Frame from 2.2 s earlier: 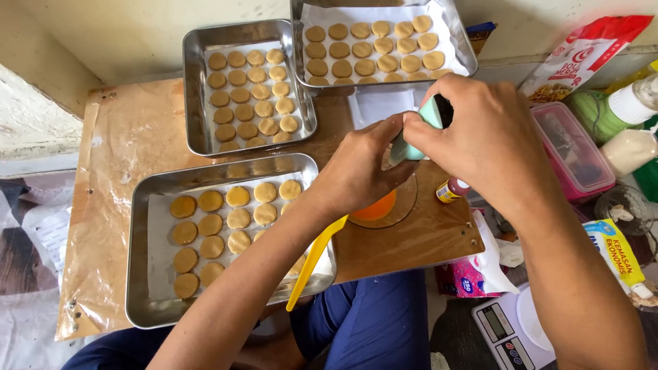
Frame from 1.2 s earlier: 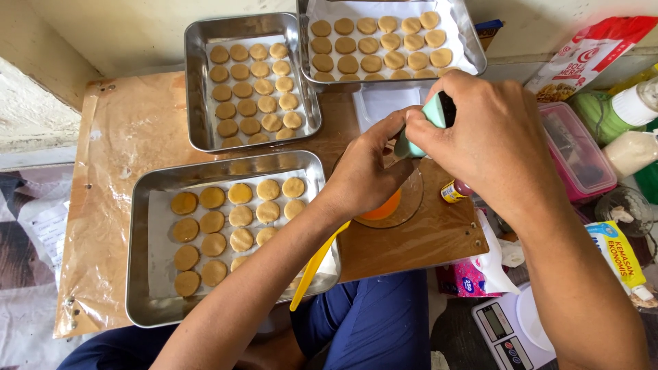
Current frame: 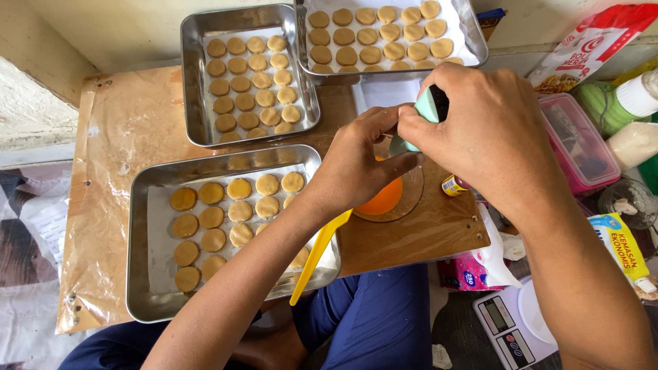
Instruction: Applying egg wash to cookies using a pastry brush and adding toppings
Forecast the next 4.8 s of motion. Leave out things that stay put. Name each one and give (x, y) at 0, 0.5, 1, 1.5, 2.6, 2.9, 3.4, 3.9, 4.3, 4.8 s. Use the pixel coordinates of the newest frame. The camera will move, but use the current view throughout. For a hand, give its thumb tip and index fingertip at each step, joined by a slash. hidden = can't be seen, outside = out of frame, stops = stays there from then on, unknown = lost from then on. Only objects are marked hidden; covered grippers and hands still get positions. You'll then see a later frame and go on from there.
left hand: (416, 160)/(412, 137) (413, 160)/(412, 135) (413, 161)/(415, 130) (414, 160)/(417, 128) (411, 158)/(416, 124) (411, 157)/(415, 122) (412, 156)/(418, 115) (413, 159)/(418, 127) (410, 166)/(413, 136) (411, 174)/(414, 132)
right hand: (409, 110)/(437, 108) (406, 109)/(435, 107) (408, 106)/(438, 110) (406, 108)/(437, 109) (404, 108)/(437, 108) (404, 107)/(432, 105) (405, 106)/(435, 104) (409, 109)/(439, 110) (404, 116)/(437, 115) (400, 123)/(435, 121)

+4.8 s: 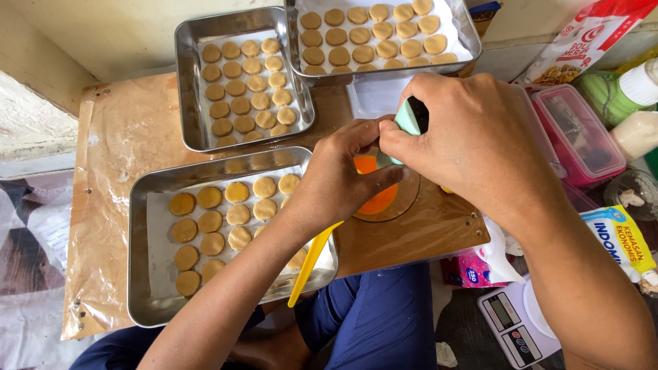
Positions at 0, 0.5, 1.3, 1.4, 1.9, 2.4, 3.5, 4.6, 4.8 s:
left hand: (403, 173)/(404, 132) (402, 167)/(404, 121) (402, 161)/(407, 121) (403, 163)/(405, 124) (408, 169)/(411, 124) (408, 161)/(404, 139) (408, 164)/(405, 129) (413, 168)/(406, 141) (413, 164)/(411, 132)
right hand: (388, 122)/(424, 120) (389, 118)/(420, 109) (391, 115)/(420, 102) (391, 116)/(420, 105) (395, 119)/(430, 116) (397, 112)/(428, 105) (391, 118)/(421, 109) (393, 120)/(427, 114) (398, 116)/(431, 113)

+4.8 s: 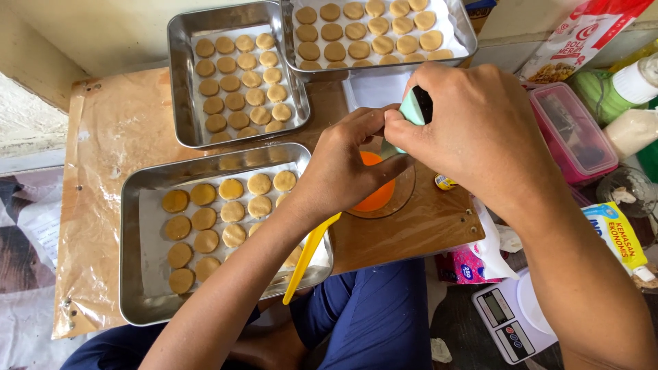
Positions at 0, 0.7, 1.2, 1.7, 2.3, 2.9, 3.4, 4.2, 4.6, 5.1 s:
mint green handheld milk frother: (410, 112) (410, 110) (408, 110) (435, 112) (476, 184) (474, 253) (472, 272) (463, 281) (460, 280) (442, 275)
left hand: (410, 160)/(407, 127) (397, 165)/(402, 113) (400, 161)/(400, 119) (418, 166)/(421, 112) (435, 196)/(457, 128) (457, 303)/(466, 273) (456, 308)/(481, 279) (447, 306)/(470, 284) (445, 303)/(469, 285) (433, 291)/(446, 273)
right hand: (395, 111)/(428, 108) (397, 108)/(434, 111) (393, 109)/(428, 109) (420, 101)/(442, 95) (483, 175)/(510, 157) (490, 266)/(523, 258) (480, 296)/(521, 291) (467, 306)/(505, 304) (463, 305)/(499, 303) (438, 300)/(475, 289)

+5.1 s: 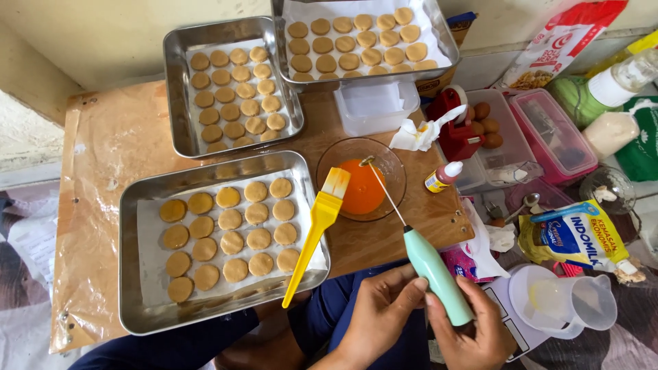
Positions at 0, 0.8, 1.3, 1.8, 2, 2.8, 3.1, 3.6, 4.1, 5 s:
mint green handheld milk frother: (432, 269) (438, 238) (429, 220) (423, 217) (424, 217) (422, 217) (412, 228) stops
yellow pastry brush: (320, 227) (320, 227) (320, 227) (320, 227) (320, 227) (320, 227) (320, 227) (318, 220) (331, 213) (371, 162)
left hand: (424, 284)/(435, 267) (427, 243)/(434, 261) (423, 232)/(416, 249) (421, 241)/(420, 240) (419, 243)/(410, 220) (419, 254)/(409, 226) (426, 275)/(417, 235) (283, 289)/(279, 252) (263, 293)/(277, 252) (374, 170)/(370, 147)
right hand: (429, 293)/(462, 281) (425, 267)/(457, 245) (417, 245)/(445, 226) (414, 247)/(439, 222) (415, 247)/(442, 219) (420, 258)/(442, 221) (424, 263)/(458, 235) (305, 266)/(286, 255) (294, 259)/(288, 252) (363, 179)/(366, 149)

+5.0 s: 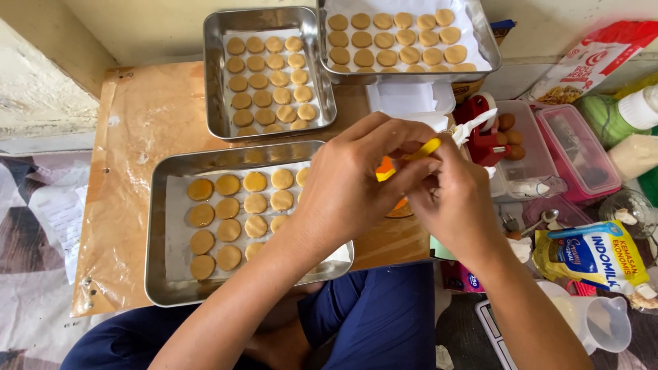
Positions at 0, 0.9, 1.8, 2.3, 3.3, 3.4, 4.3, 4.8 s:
yellow pastry brush: (409, 159) (439, 142) (442, 132) (362, 159) (272, 190) (273, 190) (264, 182) (260, 186)
left hand: (432, 163)/(431, 140) (440, 146)/(453, 121) (395, 146)/(409, 128) (283, 182)/(285, 177) (215, 206)/(214, 204) (216, 206)/(216, 204) (212, 195)/(209, 195) (207, 199)/(202, 200)
right hand: (405, 174)/(414, 144) (424, 157)/(432, 131) (416, 145)/(425, 143) (322, 166)/(324, 152) (252, 201)/(244, 187) (252, 201)/(249, 191) (243, 193)/(233, 180) (240, 193)/(233, 182)

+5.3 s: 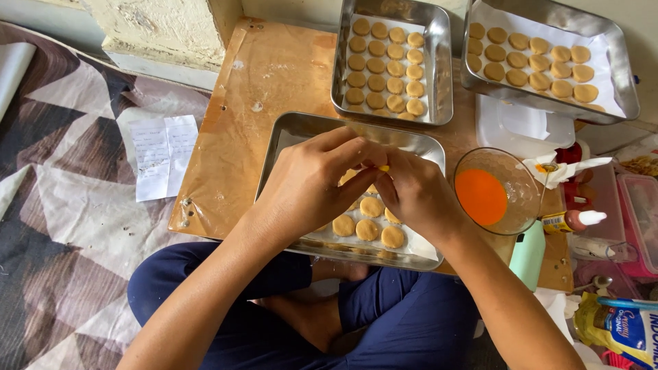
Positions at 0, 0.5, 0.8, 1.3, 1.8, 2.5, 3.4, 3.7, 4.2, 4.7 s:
yellow pastry brush: (381, 169) (385, 173) (386, 175) (386, 175) (387, 171) (390, 175) (428, 166) (428, 163) (434, 160) (465, 163)
left hand: (375, 166)/(379, 162) (378, 171)/(380, 166) (379, 174)/(378, 171) (379, 175)/(378, 172) (381, 171)/(378, 168) (384, 175)/(386, 170) (430, 160)/(429, 158) (431, 161)/(432, 157) (435, 157)/(437, 155) (465, 157)/(475, 152)
right hand: (375, 170)/(370, 157) (374, 174)/(373, 157) (378, 174)/(378, 161) (377, 176)/(378, 163) (381, 170)/(380, 160) (378, 176)/(377, 162) (407, 170)/(412, 158) (406, 168)/(413, 158) (408, 164)/(415, 145) (435, 167)/(440, 158)

